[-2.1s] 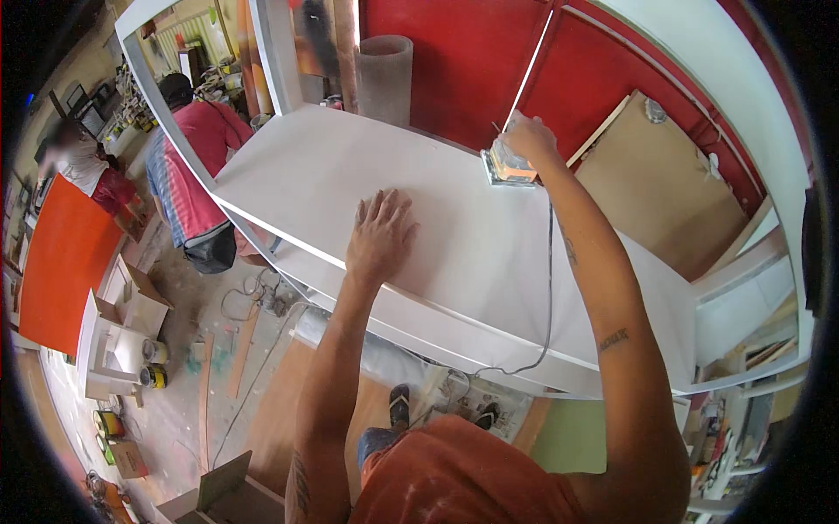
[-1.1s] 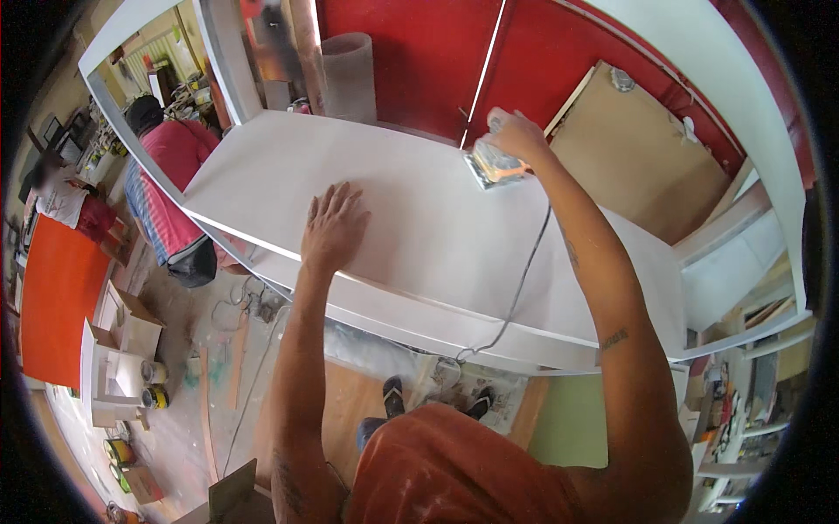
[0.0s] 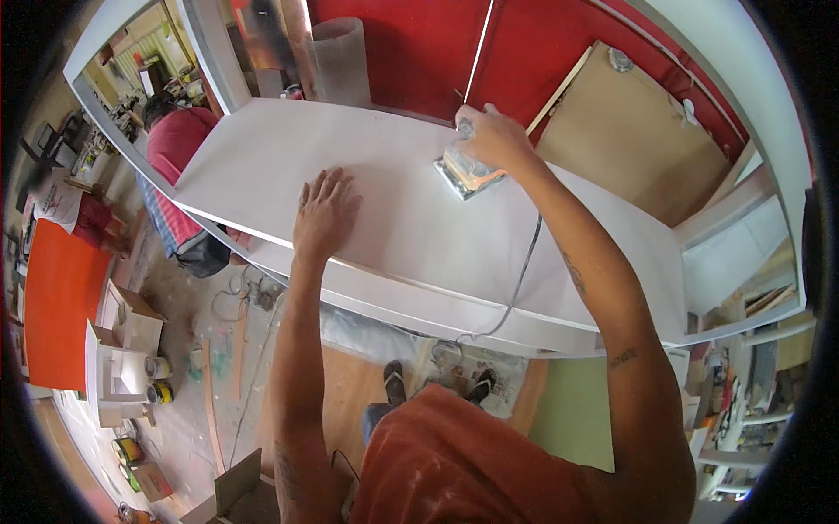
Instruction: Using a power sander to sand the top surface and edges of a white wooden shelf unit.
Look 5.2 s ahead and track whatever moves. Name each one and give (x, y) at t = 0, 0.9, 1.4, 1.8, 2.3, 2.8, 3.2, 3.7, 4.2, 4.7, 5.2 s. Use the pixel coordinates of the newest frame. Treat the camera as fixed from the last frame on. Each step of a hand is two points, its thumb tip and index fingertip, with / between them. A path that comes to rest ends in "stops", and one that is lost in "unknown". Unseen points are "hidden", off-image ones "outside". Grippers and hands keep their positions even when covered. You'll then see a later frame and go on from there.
orange and gray corded power sander: (468, 165) (471, 234) (505, 147) (484, 214) (523, 178) (526, 192) (533, 235) (551, 159) (542, 237) (563, 171) (559, 243)
left hand: (357, 199)/(348, 177) (361, 202)/(352, 177) (480, 297)/(478, 262) (431, 278)/(433, 270) (511, 296)/(500, 257) (448, 270)/(454, 239) (477, 273)/(469, 238) (361, 172)/(339, 151) (380, 235)/(385, 205) (534, 294)/(541, 264) (476, 293)/(482, 269)
right hand: (459, 142)/(467, 119) (471, 219)/(474, 189) (496, 122)/(503, 107) (484, 195)/(487, 166) (521, 156)/(525, 137) (523, 170)/(531, 149) (535, 220)/(541, 195) (547, 136)/(555, 124) (549, 217)/(557, 197) (563, 149)/(570, 138) (566, 222)/(572, 198)

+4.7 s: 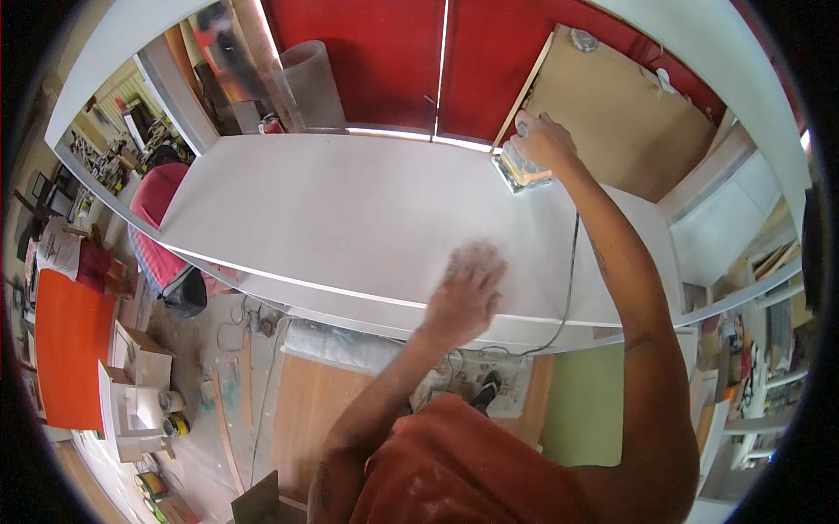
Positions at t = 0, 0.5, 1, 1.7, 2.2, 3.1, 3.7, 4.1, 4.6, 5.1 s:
orange and gray corded power sander: (520, 162) (518, 239) (549, 205) (556, 183) (565, 256) (594, 252) (635, 220) (614, 249) (649, 201) (641, 188)
left hand: (498, 295)/(502, 263) (433, 301)/(438, 276) (485, 311)/(486, 278) (562, 312)/(566, 281) (468, 271)/(448, 243) (483, 238)/(465, 210) (643, 229)/(625, 200) (629, 233)/(624, 195) (650, 180)/(641, 175) (634, 165)/(628, 163)
right hand: (516, 140)/(523, 127) (521, 216)/(526, 190) (545, 183)/(554, 163) (551, 158)/(555, 143) (560, 239)/(554, 209) (591, 242)/(586, 211) (633, 218)/(634, 174) (660, 270)/(660, 234) (731, 304)/(718, 291) (728, 306)/(707, 295)

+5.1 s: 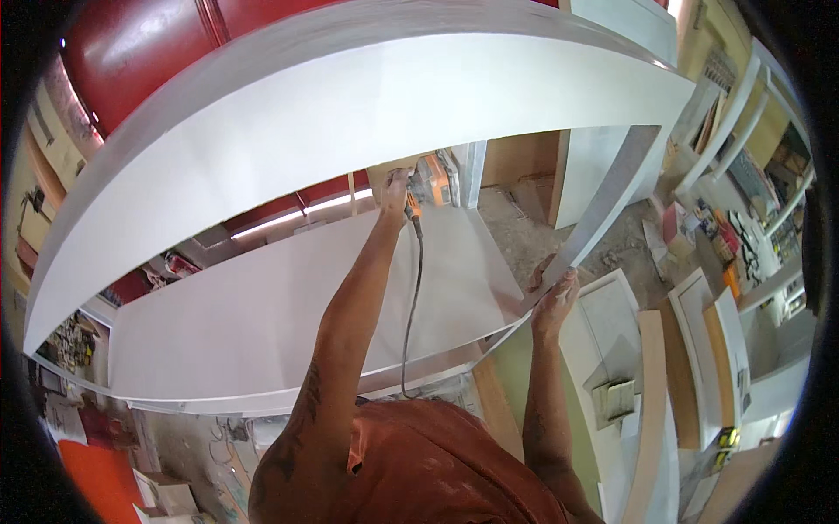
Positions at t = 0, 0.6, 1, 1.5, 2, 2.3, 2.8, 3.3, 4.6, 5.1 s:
orange and gray corded power sander: (431, 181) (430, 188) (433, 179) (435, 181) (437, 182) (439, 183) (443, 112) (432, 76) (435, 101) hidden
left hand: (405, 165)/(405, 165) (401, 169)/(398, 170) (407, 152)/(407, 151) (389, 99)/(388, 99) (403, 142)/(402, 142) (414, 156)/(412, 154) (412, 102)/(407, 92) (395, 55)/(391, 54) (407, 84)/(403, 83) (393, 71)/(388, 69)

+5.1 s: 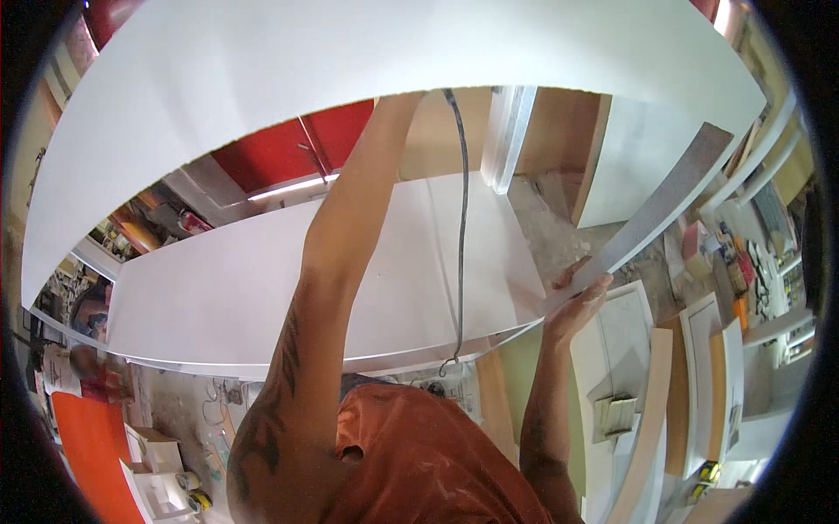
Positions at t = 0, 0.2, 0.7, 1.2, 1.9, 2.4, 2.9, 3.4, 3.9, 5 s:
orange and gray corded power sander: hidden hidden hidden hidden hidden (470, 125) (474, 133) (477, 142) hidden (469, 154)
left hand: (432, 39)/(427, 37) (421, 50)/(416, 48) (424, 74)/(419, 70) (428, 82)/(424, 77) (432, 78)/(428, 74) (437, 98)/(432, 92) (437, 57)/(432, 53) (442, 112)/(435, 101) (420, 89)/(420, 83) (430, 123)/(434, 122)

